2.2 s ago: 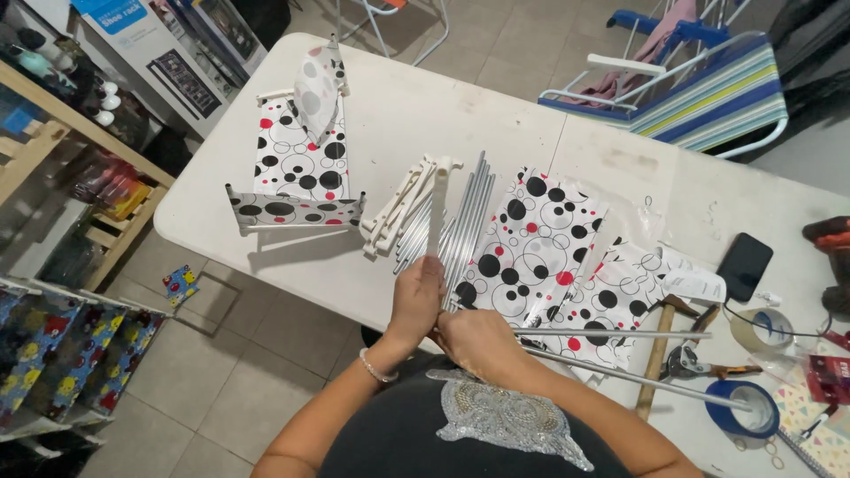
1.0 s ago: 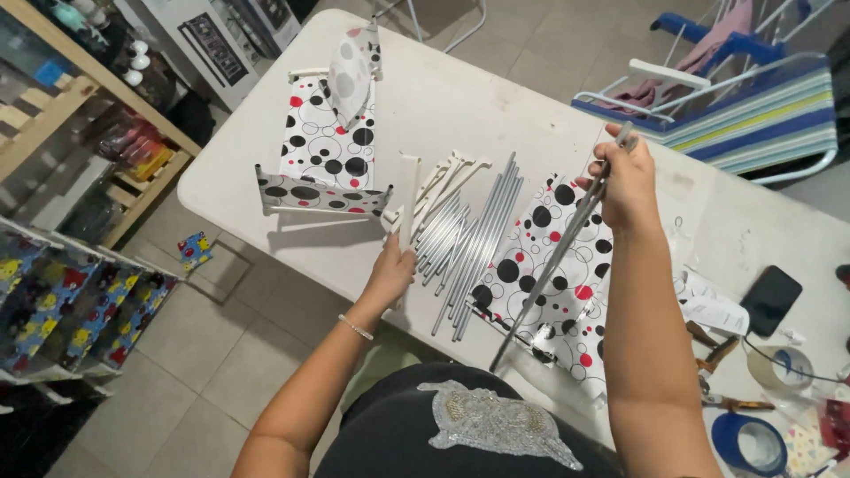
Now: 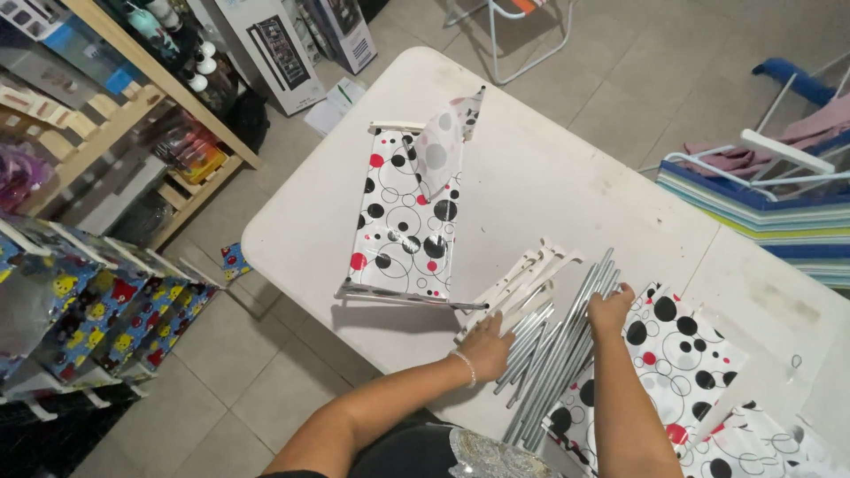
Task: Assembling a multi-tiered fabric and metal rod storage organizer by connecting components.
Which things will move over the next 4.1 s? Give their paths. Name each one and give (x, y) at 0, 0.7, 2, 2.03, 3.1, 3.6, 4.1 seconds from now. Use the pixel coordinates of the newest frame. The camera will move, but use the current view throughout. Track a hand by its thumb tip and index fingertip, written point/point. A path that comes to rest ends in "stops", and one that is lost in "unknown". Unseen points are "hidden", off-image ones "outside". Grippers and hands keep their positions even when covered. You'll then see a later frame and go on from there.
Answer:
polka-dot fabric shelf with white end brackets: (409, 219) (404, 220) (378, 214) (377, 215) (369, 227) stops
small polka-dot fabric side panel: (446, 139) (446, 139) (446, 139) (446, 139) (440, 288) (447, 285) (476, 323)
small polka-dot fabric side panel: (405, 296) (416, 303) (295, 242) (295, 241) (277, 197) stops
left hand: (497, 362)/(508, 332) (350, 286)/(354, 283) (230, 137)/(268, 157) (229, 137)/(267, 156) (427, 262)/(430, 249) (430, 265)/(439, 249) (452, 337)/(457, 322)
right hand: (596, 293)/(623, 283) (459, 317)/(469, 302) (380, 294)/(375, 284) (405, 282)/(403, 273) (446, 330)/(454, 326) (450, 335)/(455, 333) (453, 333)/(451, 340)

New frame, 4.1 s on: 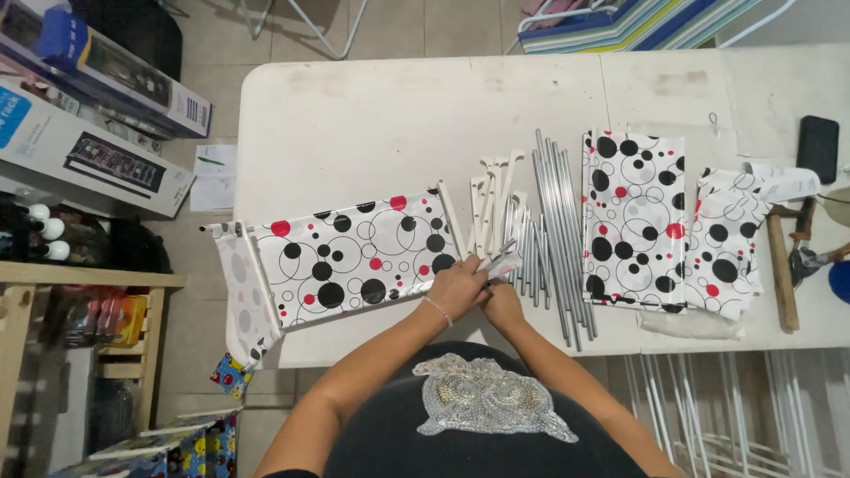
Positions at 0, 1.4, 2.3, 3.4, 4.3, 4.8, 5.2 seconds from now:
polka-dot fabric shelf with white end brackets: (352, 262) (347, 255) (370, 251) (370, 251) (372, 254) (351, 263) (346, 223)
small polka-dot fabric side panel: (497, 266) (490, 205) (626, 313) outside (728, 245) stops
short metal rod: (501, 252) (449, 165) (634, 217) hidden hidden hidden hidden
short metal rod: hidden hidden (484, 252) (484, 252) (471, 250) (440, 246) (442, 250)
left hand: (486, 291)/(481, 277) (459, 214)/(457, 218) (543, 304)/(558, 295) (638, 325)/(643, 310) (492, 246)/(476, 244) (451, 232)/(458, 258) (459, 236)/(457, 270)
right hand: (481, 288)/(483, 294) (489, 285)/(495, 279) (658, 232)/(652, 225) outside (546, 276)/(548, 248) (438, 273)/(447, 245) (449, 269)/(459, 248)

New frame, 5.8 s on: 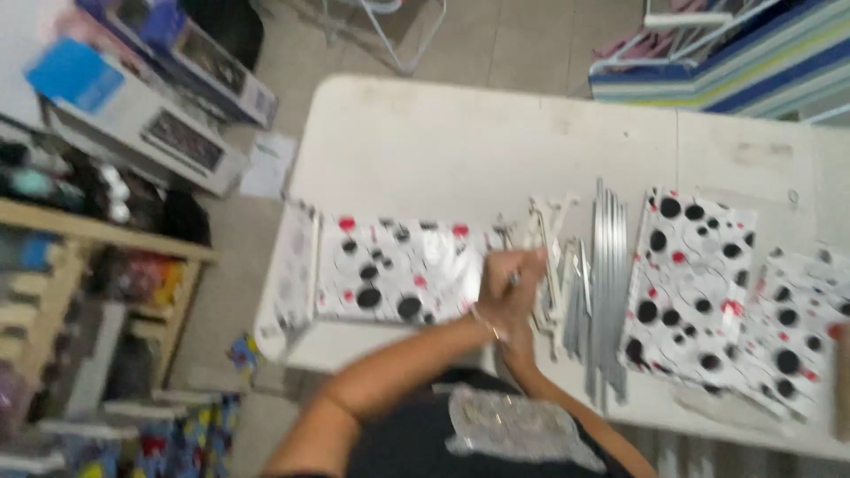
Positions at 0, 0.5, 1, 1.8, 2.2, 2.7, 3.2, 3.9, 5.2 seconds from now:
polka-dot fabric shelf with white end brackets: (405, 270) (410, 261) (417, 261) (417, 261) (417, 261) (420, 270) (477, 281) (526, 281) (513, 340)
small polka-dot fabric side panel: (292, 270) (292, 270) (292, 270) (292, 270) (292, 244) (290, 267) (346, 367) (456, 435) (458, 386)
short metal rod: (513, 279) (505, 281) (517, 289) (544, 292) (591, 292) (558, 289) hidden hidden hidden
left hand: (541, 249)/(529, 293) (508, 264)/(518, 267) (508, 293)/(510, 279) (509, 284)/(511, 284) (309, 279)/(283, 265) (282, 293)/(276, 297) (359, 307)/(350, 313) (468, 412)/(470, 394) (389, 365)/(383, 322)
right hand: (494, 311)/(501, 299) (524, 310)/(517, 299) (587, 307)/(573, 315) (554, 316)/(550, 313) (601, 314)/(606, 318) (556, 300)/(556, 288) (438, 385)/(435, 341) (532, 402)/(528, 392) (607, 390)/(592, 392)

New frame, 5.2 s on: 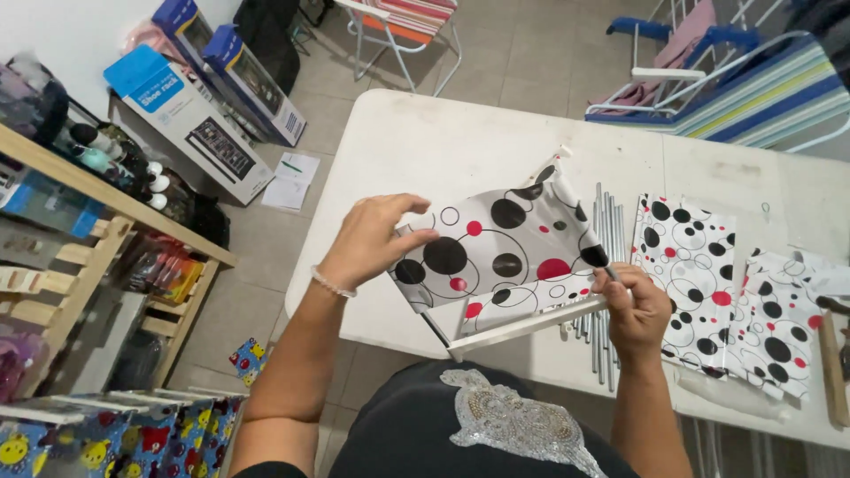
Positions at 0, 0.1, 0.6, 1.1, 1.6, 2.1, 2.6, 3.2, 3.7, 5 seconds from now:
polka-dot fabric shelf with white end brackets: (525, 292) (520, 292) (645, 252) outside outside outside (700, 213) (508, 202) (518, 226) (554, 225)
small polka-dot fabric side panel: (494, 242) (497, 243) (363, 32) (659, 265) (786, 321) (790, 338) stops
short metal rod: (608, 270) (595, 272) outside outside outside outside outside (660, 307) (689, 311) (627, 252)
left hand: (437, 236)/(432, 209) (472, 232)/(468, 203) (331, 35)/(330, 44) (632, 228)/(636, 230) (755, 282)/(755, 287) (801, 234)/(769, 223) outside (600, 311)/(616, 270) (637, 307)/(621, 292) (641, 339)/(612, 325)
right hand: (609, 278)/(597, 291) (601, 280)/(588, 292) (832, 381)/(796, 385) outside outside outside (823, 344)/(814, 321) (587, 312)/(597, 306) (616, 313)/(630, 318) (661, 218)/(663, 211)

